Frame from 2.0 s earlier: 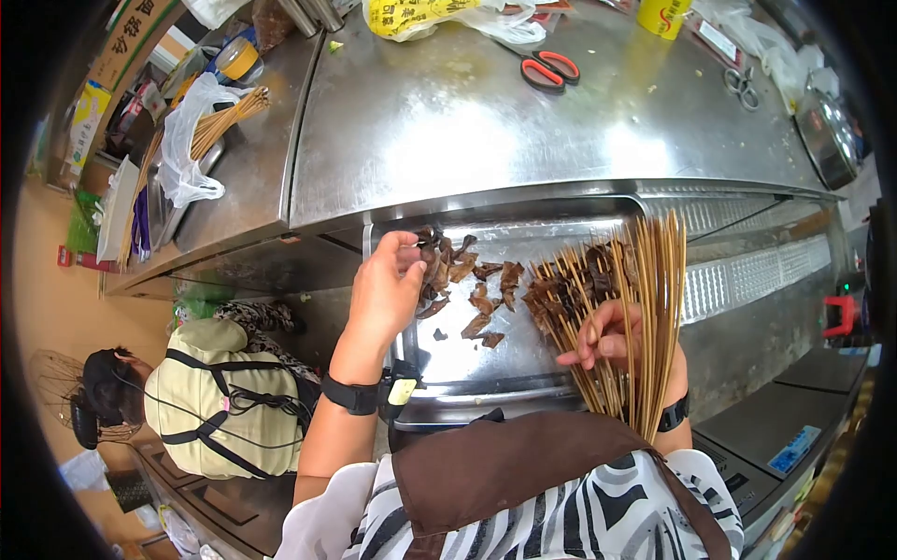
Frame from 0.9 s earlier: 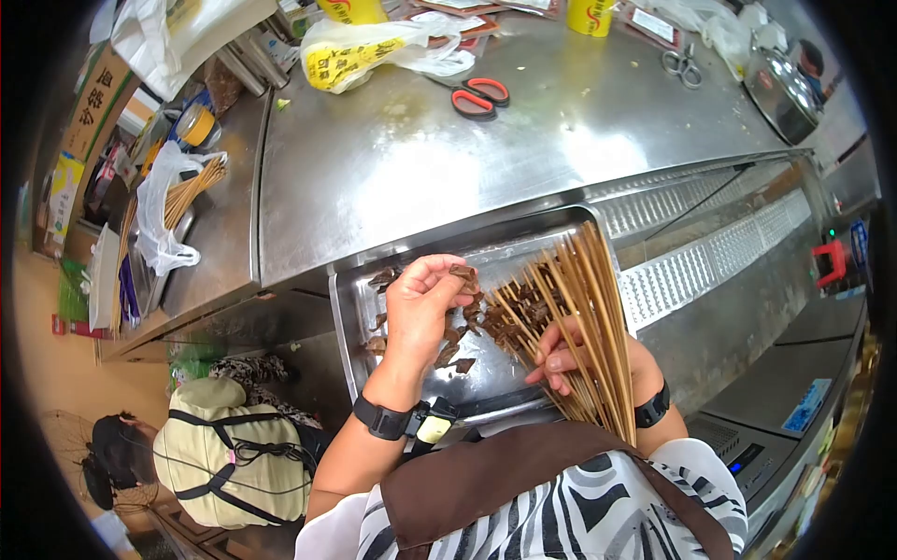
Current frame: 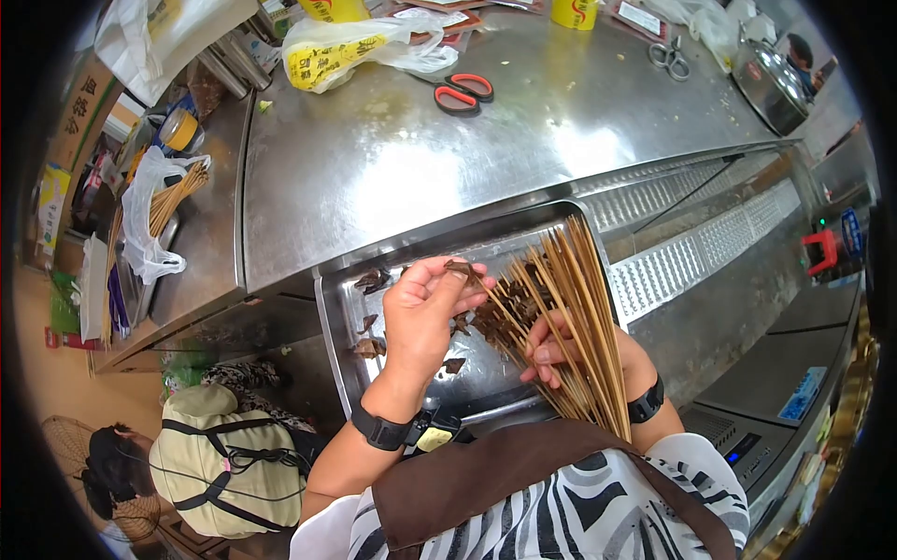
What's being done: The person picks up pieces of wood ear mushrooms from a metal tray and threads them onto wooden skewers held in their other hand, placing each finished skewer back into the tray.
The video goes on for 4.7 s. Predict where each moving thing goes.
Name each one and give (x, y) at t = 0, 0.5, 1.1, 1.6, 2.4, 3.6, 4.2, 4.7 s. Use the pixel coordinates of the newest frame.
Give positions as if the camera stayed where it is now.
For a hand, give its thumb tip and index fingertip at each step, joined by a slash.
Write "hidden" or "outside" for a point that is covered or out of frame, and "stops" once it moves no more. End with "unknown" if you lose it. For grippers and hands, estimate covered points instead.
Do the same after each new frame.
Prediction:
bundle of wooden skewers: (589, 325) (590, 325) (589, 325) (590, 326) (588, 326) (592, 320) (591, 323) (614, 352)
dark brown wood ear mushroom piece: (461, 269) (465, 268) (476, 281) (477, 283) (478, 284) (511, 310) hidden hidden
single wooden skewer: (526, 336) (527, 335) (528, 337) (529, 337) (526, 338) (546, 355) hidden hidden
left hand: (456, 266)/(465, 261) (462, 267)/(471, 263) (473, 274)/(477, 271) (470, 278)/(464, 260) (467, 273)/(473, 266) (506, 308)/(508, 298) (428, 338)/(431, 328) (440, 330)/(441, 326)
right hand: (537, 353)/(533, 350) (537, 354)/(533, 350) (537, 354)/(533, 350) (536, 356)/(534, 351) (535, 355)/(532, 352) (540, 353)/(537, 348) (534, 348)/(535, 344) (579, 348)/(561, 350)

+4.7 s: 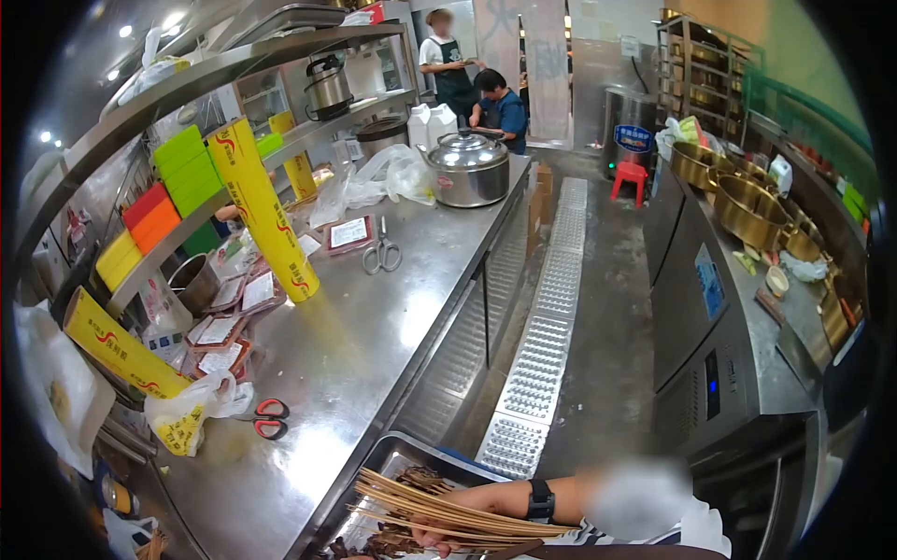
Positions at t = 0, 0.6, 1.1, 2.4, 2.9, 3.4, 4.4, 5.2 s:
bundle of wooden skewers: (455, 514) (460, 516) (453, 516) (431, 512) stops
brown wood ear mushroom piece: hidden hidden hidden outside (351, 545) (340, 529) (345, 531) (358, 532)
left hand: outside (349, 551)/(346, 548) (342, 545)/(339, 542) outside (352, 549)/(347, 545) (342, 534)/(340, 527) (345, 532)/(332, 526) (351, 530)/(348, 523)

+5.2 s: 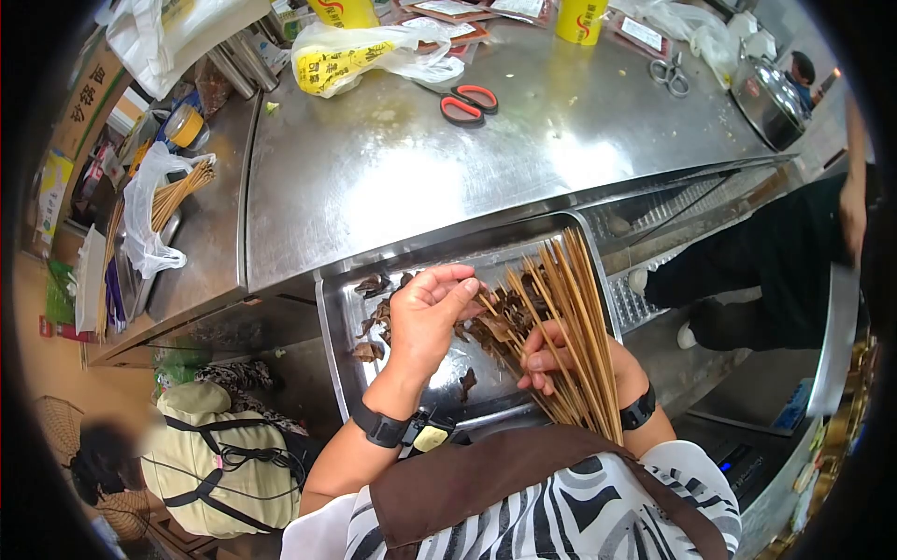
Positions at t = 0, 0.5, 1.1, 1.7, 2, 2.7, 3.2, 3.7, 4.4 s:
brown wood ear mushroom piece: (474, 288) (492, 298) (486, 297) (498, 300) (501, 306) (499, 309) (485, 309) hidden hidden
single wooden skewer: (526, 350) (528, 352) (530, 351) (537, 360) (538, 365) (540, 369) (526, 352) hidden hidden
single wooden skewer: hidden hidden hidden hidden hidden hidden hidden (546, 337) (522, 342)
left hand: (470, 282)/(470, 271) (483, 294)/(485, 288) (482, 303)/(475, 282) (489, 302)/(488, 287) (496, 312)/(500, 300) (508, 329)/(496, 298) (501, 320)/(478, 286) (523, 299)/(519, 297) (400, 346)/(397, 337)
right hand: (530, 363)/(531, 359) (531, 362)/(530, 357) (533, 357)/(530, 354) (541, 334)/(528, 354) (545, 333)/(529, 357) (534, 348)/(515, 337) (541, 356)/(527, 362) (537, 350)/(523, 360) (536, 356)/(530, 354)

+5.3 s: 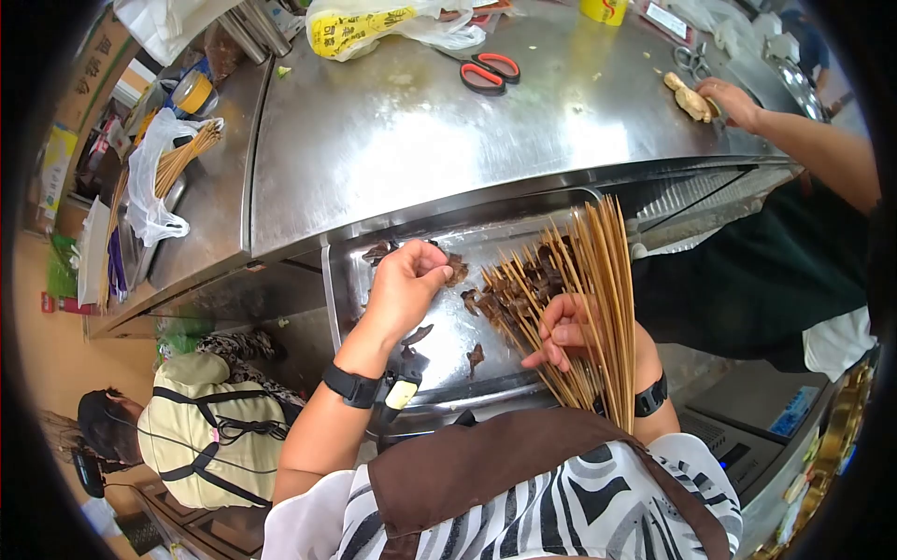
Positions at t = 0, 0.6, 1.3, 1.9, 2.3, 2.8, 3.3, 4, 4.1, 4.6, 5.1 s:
light brown wood ear mushroom piece: (454, 269) (459, 243) (474, 238) (474, 239) (478, 236) (481, 238) (481, 241) (488, 261) stops
left hand: (447, 273)/(444, 265) (450, 239)/(451, 234) (459, 229)/(468, 226) (468, 232)/(461, 217) (471, 236)/(459, 217) (477, 244)/(464, 222) (476, 243)/(466, 225) (479, 242)/(482, 233) (478, 239)/(481, 233) (479, 244)/(479, 241) (480, 246)/(482, 246)

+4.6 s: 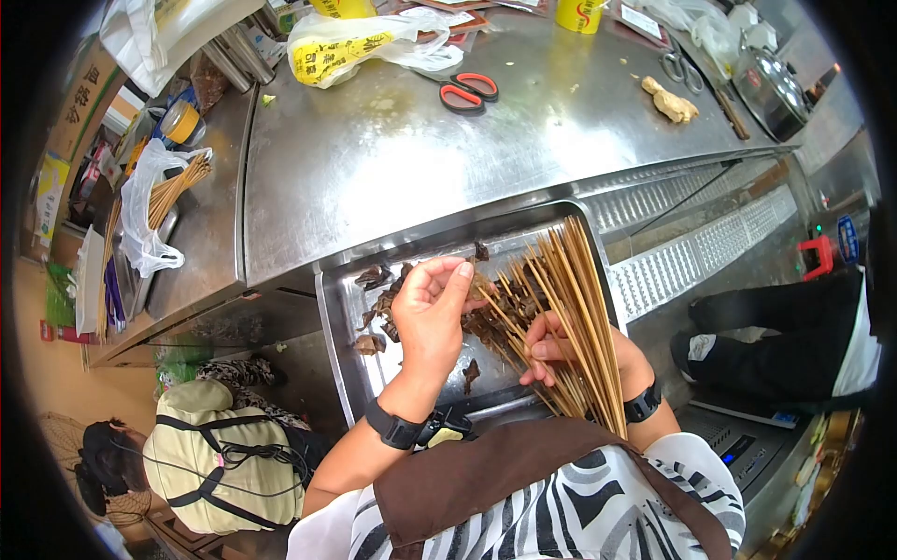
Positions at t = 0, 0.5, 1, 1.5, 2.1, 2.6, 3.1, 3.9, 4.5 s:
left hand: (464, 266)/(465, 264) (465, 269)/(468, 268) (467, 274)/(472, 276) (468, 283)/(471, 285) (465, 281)/(474, 270) (467, 283)/(468, 261) (474, 286)/(469, 261) (479, 284)/(474, 263) (483, 287)/(473, 272)

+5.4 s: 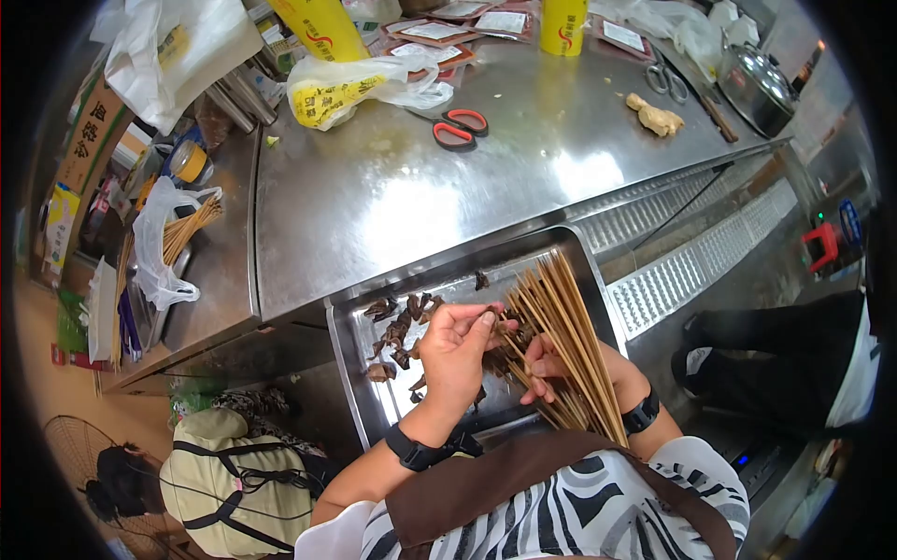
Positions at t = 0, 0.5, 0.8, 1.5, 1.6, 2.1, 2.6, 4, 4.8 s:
light brown wood ear mushroom piece: (498, 318) (509, 329) (513, 319) (506, 300) (505, 298) (499, 285) (524, 332) hidden hidden
oblong brown wood ear mushroom piece: hidden hidden hidden hidden hidden (436, 312) (436, 312) (434, 309) (464, 291)
left hand: (489, 317)/(485, 310) (501, 328)/(495, 318) (443, 322)/(438, 285) unknown

